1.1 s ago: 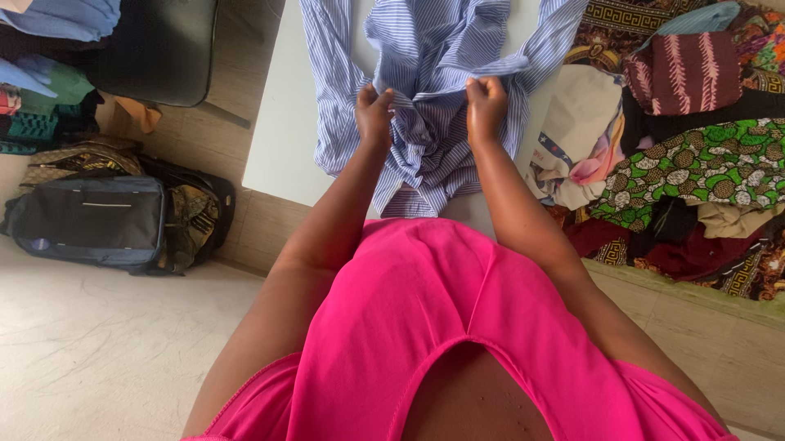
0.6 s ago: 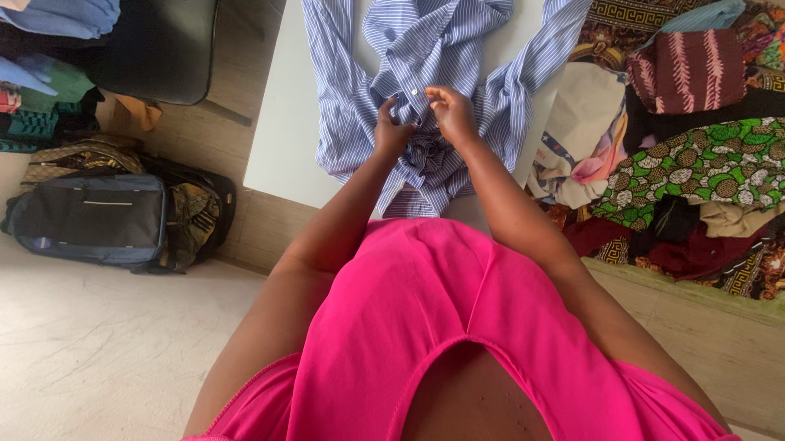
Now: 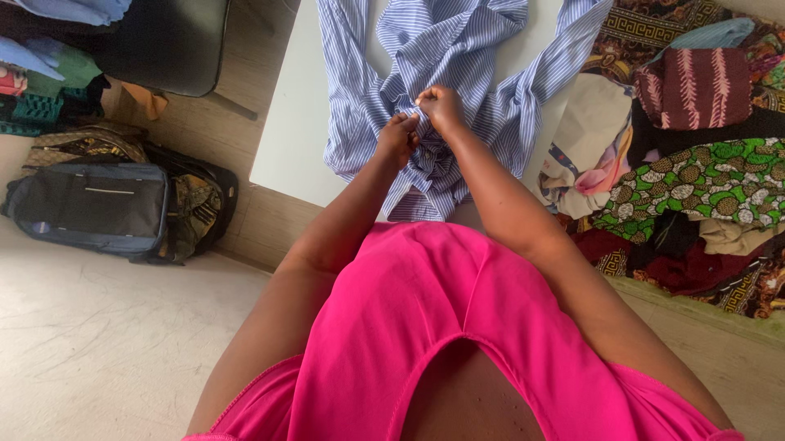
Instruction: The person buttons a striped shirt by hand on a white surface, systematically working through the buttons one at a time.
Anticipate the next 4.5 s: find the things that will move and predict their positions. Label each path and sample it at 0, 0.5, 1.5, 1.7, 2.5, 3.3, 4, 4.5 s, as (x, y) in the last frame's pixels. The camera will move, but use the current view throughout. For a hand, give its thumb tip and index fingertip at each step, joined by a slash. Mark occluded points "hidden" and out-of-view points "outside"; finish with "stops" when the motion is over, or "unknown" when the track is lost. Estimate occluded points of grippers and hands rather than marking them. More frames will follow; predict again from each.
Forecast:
left hand: (414, 116)/(412, 119) (420, 112)/(409, 107) (431, 111)/(427, 102) (422, 106)/(427, 101) (431, 120)/(423, 116) (431, 116)/(428, 114) (433, 121)/(427, 121) (427, 116)/(429, 119)
right hand: (418, 100)/(420, 100) (436, 95)/(440, 97) (435, 97)/(432, 93) (436, 97)/(436, 93) (432, 111)/(437, 106) (443, 110)/(442, 106) (441, 110)/(442, 104) (447, 102)/(447, 100)

